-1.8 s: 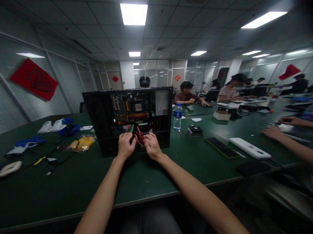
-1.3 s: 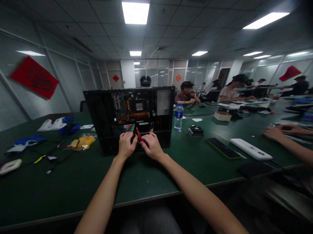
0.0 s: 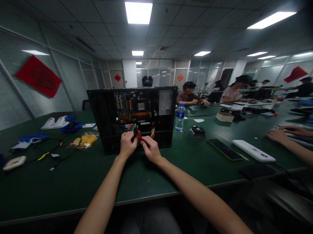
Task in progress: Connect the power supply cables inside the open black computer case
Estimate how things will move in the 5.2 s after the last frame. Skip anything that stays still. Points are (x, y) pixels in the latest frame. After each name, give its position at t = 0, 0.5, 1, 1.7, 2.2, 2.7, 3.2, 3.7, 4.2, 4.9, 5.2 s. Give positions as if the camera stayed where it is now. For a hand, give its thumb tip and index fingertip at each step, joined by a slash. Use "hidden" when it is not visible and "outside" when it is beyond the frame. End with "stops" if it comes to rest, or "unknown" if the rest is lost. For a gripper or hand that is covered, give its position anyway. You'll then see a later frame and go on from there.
multicolored power cable bundle with black connector: (140, 136) (141, 134) (141, 134) (143, 134) (142, 133) (142, 134) (146, 139) (143, 126) (142, 126) stops
left hand: (137, 136)/(139, 135) (140, 137)/(140, 135) (139, 136)/(139, 134) (142, 135)/(143, 133) (144, 137)/(144, 135) (144, 138)/(145, 137) (147, 139)/(149, 135) (140, 119)/(142, 120) (140, 123)/(140, 128) stops
right hand: (143, 142)/(139, 139) (144, 140)/(140, 138) (143, 140)/(139, 138) (144, 139)/(140, 140) (144, 142)/(139, 139) (147, 140)/(141, 134) (150, 136)/(146, 135) (146, 121)/(144, 121) (148, 124)/(146, 124) stops

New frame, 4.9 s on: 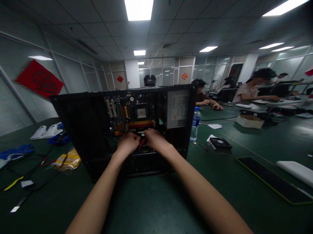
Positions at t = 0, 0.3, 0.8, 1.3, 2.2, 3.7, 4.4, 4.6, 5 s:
left hand: (139, 138)/(140, 144) (139, 138)/(140, 144) (139, 137)/(139, 143) (138, 137)/(139, 141) (138, 137)/(138, 141) (135, 135)/(135, 136) (141, 141)/(139, 141) stops
right hand: (150, 139)/(146, 138) (150, 140)/(146, 138) (149, 139)/(146, 138) (147, 138)/(144, 138) (143, 137)/(141, 136) (148, 137)/(146, 136) (148, 144)/(148, 146) (147, 144)/(149, 147) (148, 143)/(148, 145)

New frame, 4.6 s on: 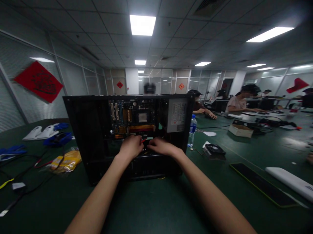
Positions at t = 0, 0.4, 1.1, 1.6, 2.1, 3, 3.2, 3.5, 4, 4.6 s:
multicolored power cable bundle with black connector: (145, 142) (146, 144) (148, 146) (139, 142) (141, 149) (163, 135) (161, 135) (156, 125) (147, 122) (152, 136)
left hand: (142, 144)/(140, 145) (143, 143)/(140, 146) (149, 140)/(146, 145) (138, 138)/(135, 142) (140, 159)/(137, 161) (158, 148)/(158, 134) (159, 154)/(158, 131) (150, 149)/(147, 121) (139, 128)/(137, 116) (139, 126)/(143, 117)
right hand: (148, 147)/(149, 151) (148, 147)/(148, 148) (148, 140)/(149, 144) (150, 128)/(150, 129) (147, 130)/(143, 136) (179, 135)/(173, 140) (176, 138)/(171, 139) (171, 123)/(167, 129) (159, 125)/(156, 132) (144, 136)/(145, 147)

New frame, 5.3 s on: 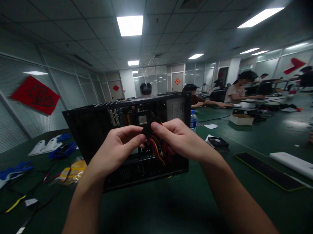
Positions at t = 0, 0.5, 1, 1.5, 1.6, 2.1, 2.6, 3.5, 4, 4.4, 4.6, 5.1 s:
multicolored power cable bundle with black connector: (156, 142) (157, 140) (158, 139) (158, 137) (158, 137) (158, 137) (156, 137) (157, 136) (157, 136) (158, 135) (156, 136) (155, 137)
left hand: (148, 137)/(149, 132) (148, 134)/(146, 138) (148, 132)/(148, 138) (150, 131)/(148, 132) (149, 131)/(147, 130) (148, 132)/(144, 129) (148, 132)/(148, 132) (150, 128)/(151, 130) (148, 125)/(149, 132) (148, 126)/(149, 135) (147, 125)/(148, 135) (147, 125)/(147, 132)
right hand: (152, 128)/(155, 149) (152, 125)/(157, 146) (154, 123)/(158, 145) (154, 120)/(161, 143) (154, 120)/(162, 142) (154, 119)/(162, 143) (151, 120)/(161, 141) (152, 118)/(163, 138) (153, 119)/(167, 137) (155, 116)/(163, 138) (153, 118)/(160, 138) (152, 117)/(157, 138)

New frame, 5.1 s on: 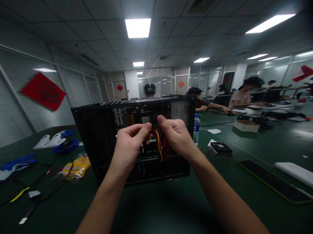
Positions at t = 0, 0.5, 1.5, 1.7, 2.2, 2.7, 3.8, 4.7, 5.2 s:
multicolored power cable bundle with black connector: (159, 137) (156, 138) (148, 137) (149, 138) (151, 135) (148, 139) (147, 148) (147, 148) (144, 147)
left hand: (153, 125)/(152, 132) (152, 126)/(152, 128) (146, 124)/(145, 127) (148, 124)/(147, 132) (149, 129)/(150, 137) (147, 137)/(148, 144) (143, 146)/(143, 152) stops
right hand: (158, 118)/(161, 139) (156, 120)/(158, 139) (154, 126)/(146, 121) (154, 125)/(150, 123) (158, 124)/(156, 121) (154, 133)/(150, 129) (149, 142)/(150, 146) (149, 148)/(148, 146) (143, 146)/(146, 144)

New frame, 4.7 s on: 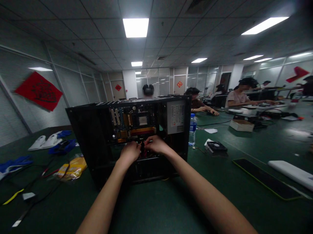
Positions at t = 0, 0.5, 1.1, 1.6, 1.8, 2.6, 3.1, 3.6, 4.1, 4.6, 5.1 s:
multicolored power cable bundle with black connector: (144, 149) (141, 147) (141, 147) (142, 147) (142, 147) (143, 145) (142, 143) (144, 145) (146, 147) (147, 149) (142, 145)
left hand: (140, 146)/(139, 150) (140, 145)/(139, 150) (141, 145)/(139, 151) (141, 145)/(138, 148) (140, 145)/(138, 148) (141, 146)/(140, 150) (141, 145)/(139, 143) (139, 148)/(143, 145) (140, 149)/(142, 147) (146, 145)/(143, 149) (143, 134)/(143, 136)
right hand: (145, 148)/(145, 147) (140, 147)/(143, 145) (141, 146)/(144, 144) (141, 146)/(144, 143) (140, 145)/(145, 143) (142, 146)/(143, 144) (143, 138)/(143, 142) (141, 143)/(141, 147) (143, 144)/(143, 146) (150, 157)/(152, 156) (141, 134)/(139, 137)

